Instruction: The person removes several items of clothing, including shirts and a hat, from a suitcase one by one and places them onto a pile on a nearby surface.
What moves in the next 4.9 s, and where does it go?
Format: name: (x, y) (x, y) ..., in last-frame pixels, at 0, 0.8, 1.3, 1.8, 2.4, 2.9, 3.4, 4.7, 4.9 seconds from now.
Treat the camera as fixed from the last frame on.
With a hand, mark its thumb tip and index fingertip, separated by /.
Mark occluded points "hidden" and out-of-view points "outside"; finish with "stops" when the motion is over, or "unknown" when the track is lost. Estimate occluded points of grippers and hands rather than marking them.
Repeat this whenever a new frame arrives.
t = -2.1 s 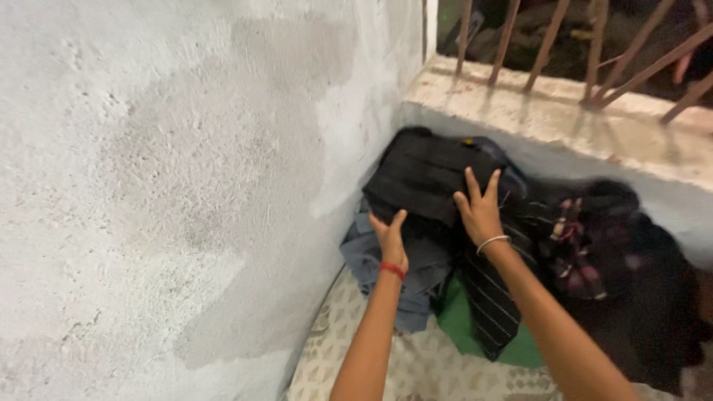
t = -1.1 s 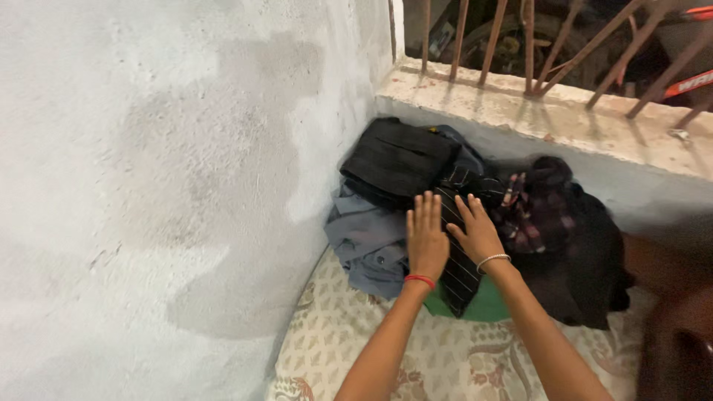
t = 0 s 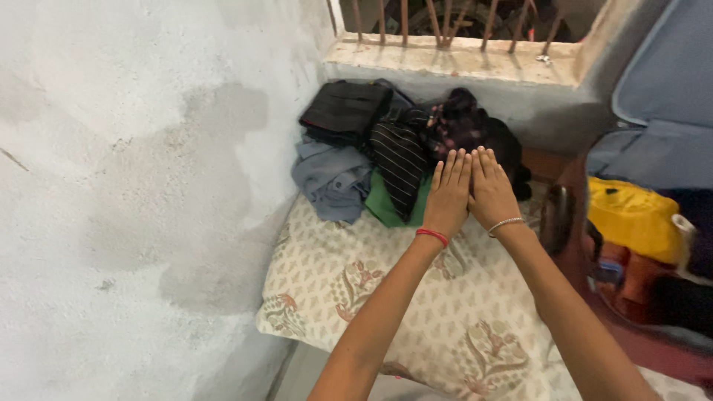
yellow and navy shirt: (633, 217) (633, 217) (633, 217) (633, 217) (633, 217) (615, 211) (635, 203) (640, 212) (656, 215)
left hand: (460, 192)/(467, 154) (590, 234)/(609, 195) (597, 255)/(611, 224) (567, 260)/(568, 237) (569, 252)/(560, 245) (568, 255)/(557, 247) (560, 230)/(535, 211) (582, 214)/(600, 205) (580, 212)/(594, 205)
right hand: (467, 187)/(476, 151) (596, 226)/(610, 190) (600, 252)/(606, 225) (569, 250)/(584, 223) (574, 246)/(589, 218) (572, 242)/(565, 217) (607, 232)/(606, 218) (641, 225)/(611, 219) (656, 225)/(619, 214)

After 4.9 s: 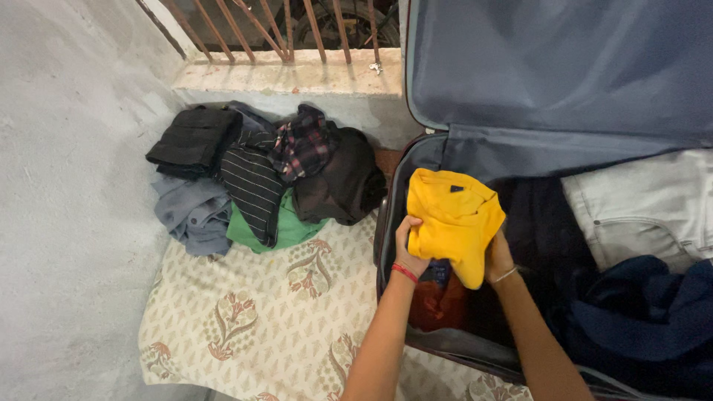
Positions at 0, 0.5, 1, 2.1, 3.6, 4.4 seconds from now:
yellow and navy shirt: (453, 221) (468, 245) (462, 244) (502, 254) (505, 214) (432, 226)
left hand: (417, 219)/(432, 209) (437, 234)/(422, 222) (424, 227)/(420, 223) (486, 221)/(487, 213) (438, 202)/(422, 192) (377, 216)/(398, 204)
right hand: (496, 218)/(471, 209) (503, 220)/(523, 212) (494, 235)/(498, 230) (499, 230)/(507, 209) (519, 225)/(510, 214) (458, 235)/(444, 228)

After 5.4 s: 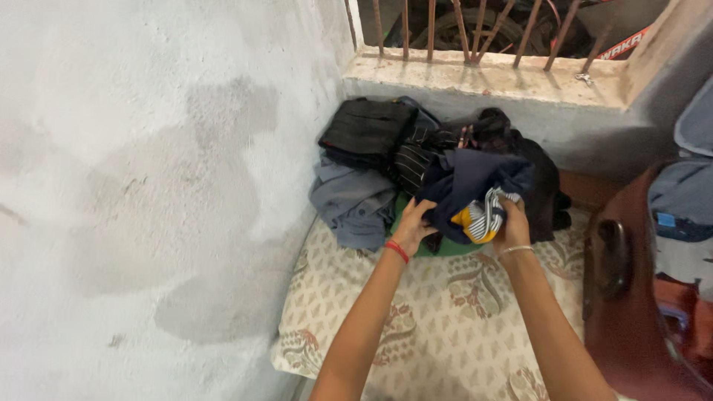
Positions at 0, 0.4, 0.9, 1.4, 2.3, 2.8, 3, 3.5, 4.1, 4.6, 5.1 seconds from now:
yellow and navy shirt: (472, 195) (447, 144) (442, 131) (440, 140) stops
orange shirt: (685, 317) (685, 317) (685, 317) (685, 317) (685, 317) (685, 317) (685, 317) (685, 317) (685, 317) (671, 324) (689, 331)
left hand: (432, 204)/(434, 195) (417, 170)/(414, 161) (438, 135)/(434, 117) (432, 155)/(428, 139) (468, 194)/(475, 168) (509, 223)/(519, 190) (534, 232)/(544, 196) (630, 252)/(651, 221) (592, 311)/(594, 300) (565, 303)/(558, 300) (566, 297)/(563, 301)
right hand: (504, 199)/(503, 189) (477, 142)/(472, 138) (441, 141)/(448, 124) (437, 156)/(441, 139) (473, 192)/(482, 167) (513, 217)/(521, 189) (536, 222)/(545, 195) (640, 247)/(649, 219) (621, 334)/(609, 297) (624, 343)/(598, 297) (639, 327)/(640, 302)

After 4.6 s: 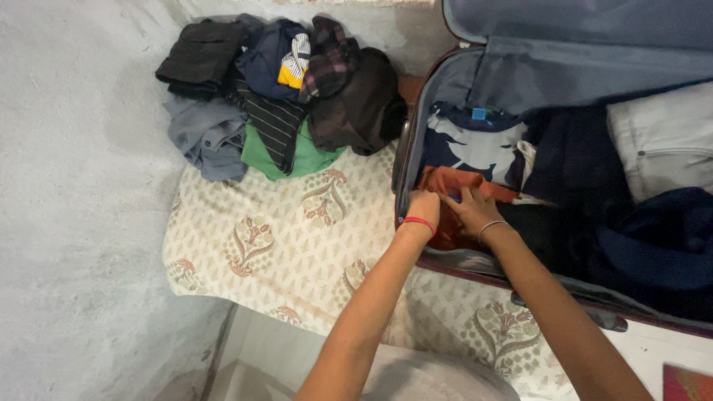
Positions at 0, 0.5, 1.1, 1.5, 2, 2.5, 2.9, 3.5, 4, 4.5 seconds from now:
orange shirt: (455, 203) (458, 206) (548, 162) (487, 165) (503, 147) (484, 166) (477, 159) (533, 165) (494, 182) (488, 183)
left hand: (432, 204)/(429, 203) (430, 199)/(429, 203) (440, 191)/(439, 180) (482, 211)/(471, 171) (456, 154)/(447, 150) (454, 163)/(445, 157) (476, 172)/(480, 163) (458, 156)/(468, 159) (466, 159)/(459, 141) (460, 150)/(469, 149)
right hand: (460, 229)/(438, 193) (463, 212)/(465, 190) (601, 173)/(612, 180) (518, 170)/(522, 149) (559, 164)/(573, 152) (512, 170)/(522, 149) (489, 179)/(513, 157) (572, 162)/(567, 149) (539, 162)/(530, 152) (525, 167)/(510, 160)

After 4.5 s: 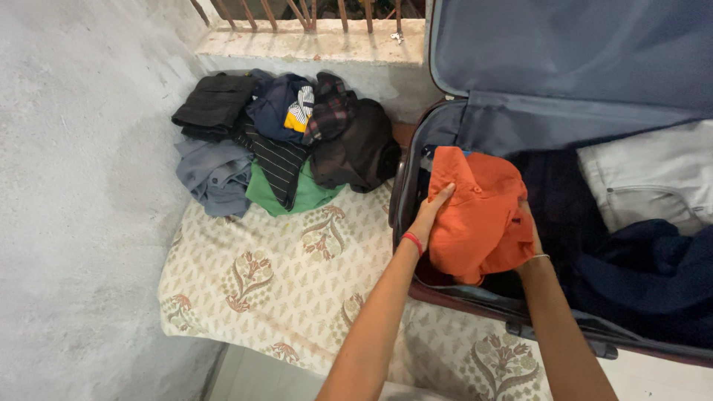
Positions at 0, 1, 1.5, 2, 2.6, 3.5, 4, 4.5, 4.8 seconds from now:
orange shirt: (477, 215) (363, 169) (257, 140) (215, 94) (229, 104) (206, 95) stops
left hand: (450, 188)/(458, 188) (335, 147)/(352, 150) (243, 139)/(254, 138) (203, 110)/(217, 106) (223, 131)/(229, 137) (249, 141)/(242, 131) (288, 155)/(283, 143) (346, 164)/(342, 148) (394, 177)/(390, 160)
right hand: (508, 205)/(494, 200) (436, 184)/(411, 162) (328, 137)/(315, 134) (242, 91)/(256, 67) (259, 126)/(264, 102) (271, 143)/(276, 122) (306, 155)/(314, 133) (359, 162)/(369, 138) (403, 175)/(413, 151)

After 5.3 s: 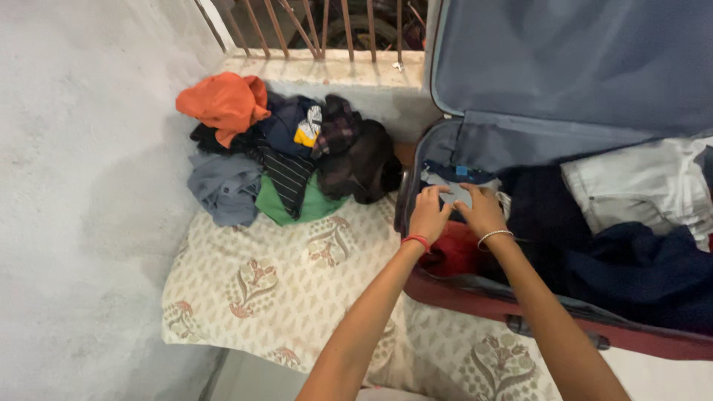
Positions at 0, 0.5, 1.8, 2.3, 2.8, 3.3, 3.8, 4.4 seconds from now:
red shirt with yellow print: (455, 250) (455, 250) (456, 240) (511, 195) (490, 190) (489, 207) (521, 203) (471, 182)
left hand: (449, 205)/(445, 192) (442, 257)/(437, 233) (449, 212)/(452, 211) (472, 228)/(448, 206) (451, 207)/(448, 205) (479, 159)/(472, 158) (490, 171)/(495, 175) (447, 172)/(443, 162)
right hand: (457, 203)/(463, 185) (462, 258)/(468, 230) (457, 230)/(462, 213) (547, 202)/(543, 195) (518, 198)/(522, 194) (519, 197)/(550, 184) (509, 205)/(498, 192) (519, 205)/(502, 202)

